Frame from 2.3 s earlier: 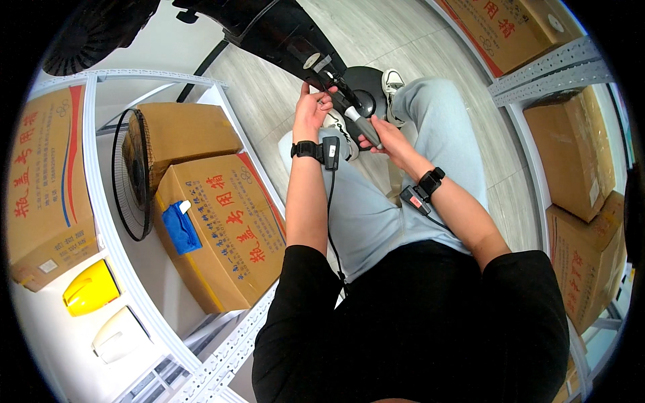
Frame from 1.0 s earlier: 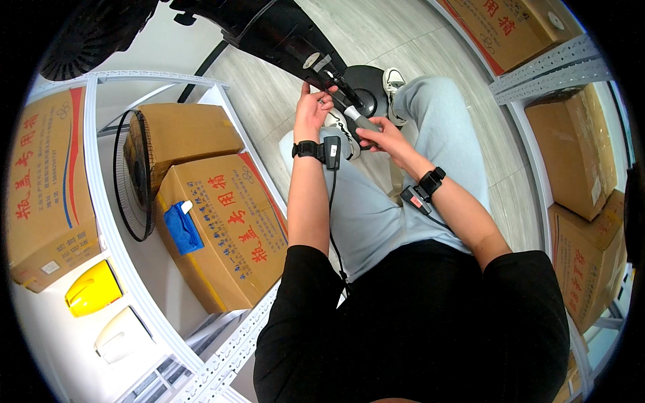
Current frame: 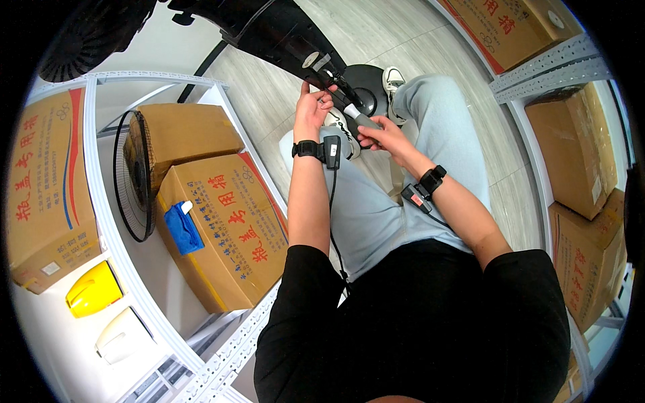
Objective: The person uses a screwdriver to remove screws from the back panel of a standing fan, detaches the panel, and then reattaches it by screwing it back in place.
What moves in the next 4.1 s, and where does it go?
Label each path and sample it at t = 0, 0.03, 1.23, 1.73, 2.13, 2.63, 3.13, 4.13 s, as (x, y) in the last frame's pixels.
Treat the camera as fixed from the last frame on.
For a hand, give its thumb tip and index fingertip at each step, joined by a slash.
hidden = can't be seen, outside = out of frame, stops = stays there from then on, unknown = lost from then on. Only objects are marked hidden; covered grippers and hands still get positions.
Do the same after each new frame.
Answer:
grey and white screwdriver: (354, 113) (354, 113) (354, 114) (371, 121) (387, 114) (392, 110) stops
left hand: (325, 94)/(311, 75) (325, 93)/(311, 75) (325, 94)/(311, 75) (321, 95)/(332, 97) (334, 87)/(348, 88) (348, 86)/(353, 85) (343, 83)/(350, 80) (344, 78)/(350, 80)
right hand: (360, 126)/(362, 127) (360, 127)/(362, 127) (361, 129)/(364, 122) (382, 138)/(388, 123) (398, 132)/(404, 119) (401, 128)/(406, 117) stops

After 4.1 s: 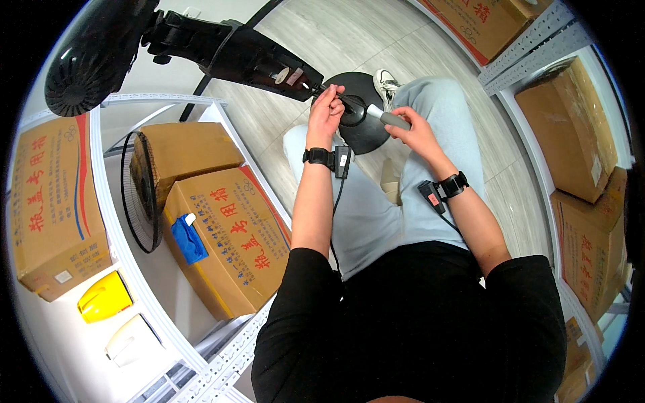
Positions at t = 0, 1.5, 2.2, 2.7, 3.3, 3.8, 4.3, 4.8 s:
grey and white screwdriver: (376, 113) (361, 105) (353, 104) (347, 108) stops
right hand: (388, 128)/(392, 116) (367, 120)/(376, 108) (361, 113)/(364, 111) (359, 112)/(356, 119) (358, 115)/(361, 118) stops

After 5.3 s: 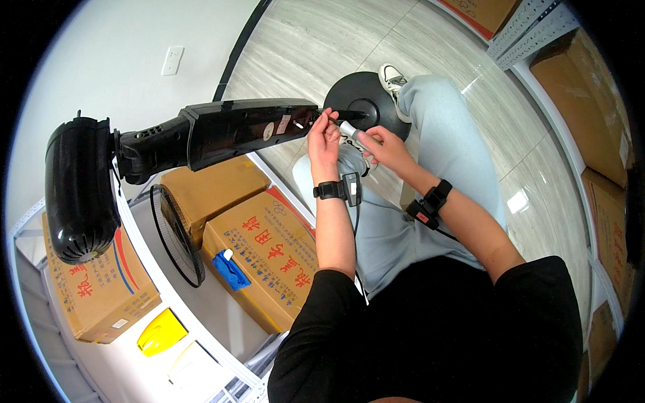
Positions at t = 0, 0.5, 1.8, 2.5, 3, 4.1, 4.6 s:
grey and white screwdriver: (349, 129) (349, 129) (348, 130) (362, 130) (356, 137) (349, 147) (349, 138)
left hand: (322, 113)/(328, 110) (323, 110)/(329, 111) (325, 113)/(326, 113) (325, 124)/(326, 117) (309, 129)/(311, 121) (300, 130)/(305, 122) (292, 132)/(304, 126)
right hand: (361, 136)/(366, 133) (362, 137)/(366, 135) (362, 136)/(365, 135) (375, 140)/(378, 132) (374, 149)/(376, 133) (365, 157)/(368, 140) (370, 147)/(370, 127)

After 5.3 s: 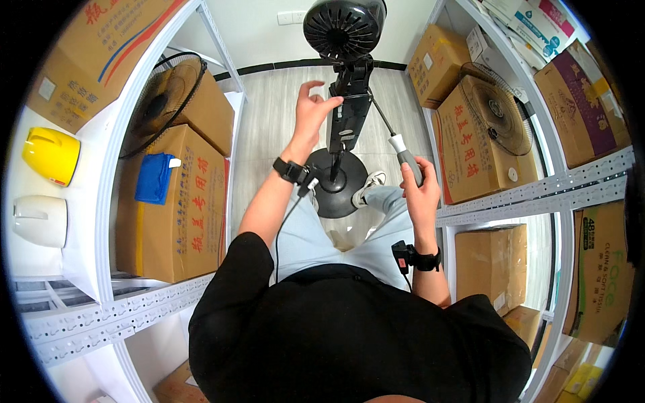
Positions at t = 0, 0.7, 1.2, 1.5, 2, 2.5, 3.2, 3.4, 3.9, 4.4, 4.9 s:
grey and white screwdriver: (398, 144) (387, 163) (392, 158) (392, 145) (385, 133) (381, 130) stops
left hand: (339, 99)/(325, 86) (362, 111)/(374, 115) (355, 114)/(365, 118) (324, 109)/(330, 107) (355, 99)/(347, 78) (355, 98)/(347, 84) stops
right hand: (404, 164)/(411, 158) (393, 183)/(399, 177) (397, 179)/(402, 172) (397, 165)/(405, 161) (392, 154)/(401, 151) (379, 154)/(391, 146) (380, 149)/(394, 142) (385, 149)/(400, 139) stops

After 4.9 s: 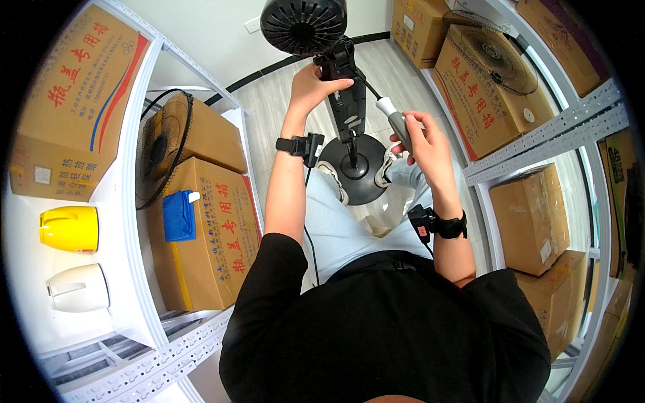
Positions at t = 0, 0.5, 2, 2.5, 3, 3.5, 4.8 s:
grey and white screwdriver: (386, 107) (383, 109) (384, 107) (385, 107) (383, 107) (384, 107) (364, 145)
left hand: (350, 82)/(339, 73) (348, 83)/(337, 73) (348, 83)/(338, 73) (347, 82)/(338, 72) (348, 83)/(337, 73) (348, 82)/(338, 73) (301, 111)/(307, 112)
right hand: (396, 123)/(404, 114) (395, 125)/(400, 115) (399, 122)/(399, 116) (400, 122)/(400, 115) (388, 129)/(395, 117) (393, 123)/(402, 106) (378, 161)/(375, 147)

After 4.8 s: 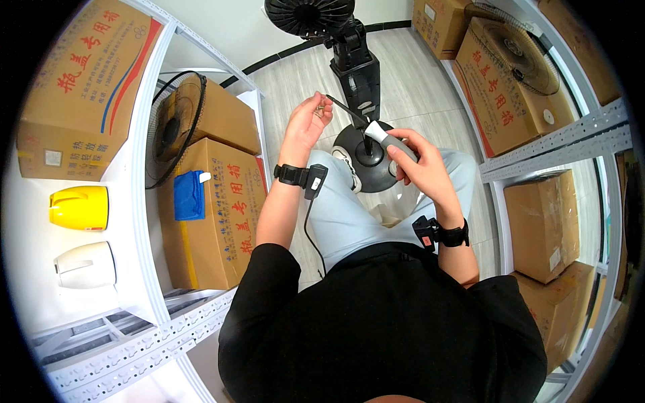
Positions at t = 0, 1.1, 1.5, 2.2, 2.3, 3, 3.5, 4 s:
grey and white screwdriver: (377, 133) (377, 134) (378, 133) (386, 118) (384, 115) (376, 104) stops
left hand: (316, 95)/(322, 97) (324, 93)/(337, 97) (328, 88)/(342, 92) (347, 72)/(356, 70) (348, 71)/(356, 69) (352, 74)/(361, 74) (355, 73)/(365, 75) (358, 74)/(366, 73)
right hand: (390, 150)/(388, 136) (388, 152)/(391, 138) (389, 152)/(395, 135) (393, 138)/(399, 126) (392, 134)/(395, 124) (380, 133)/(396, 116) (385, 127)/(393, 116) (390, 121)/(393, 112)

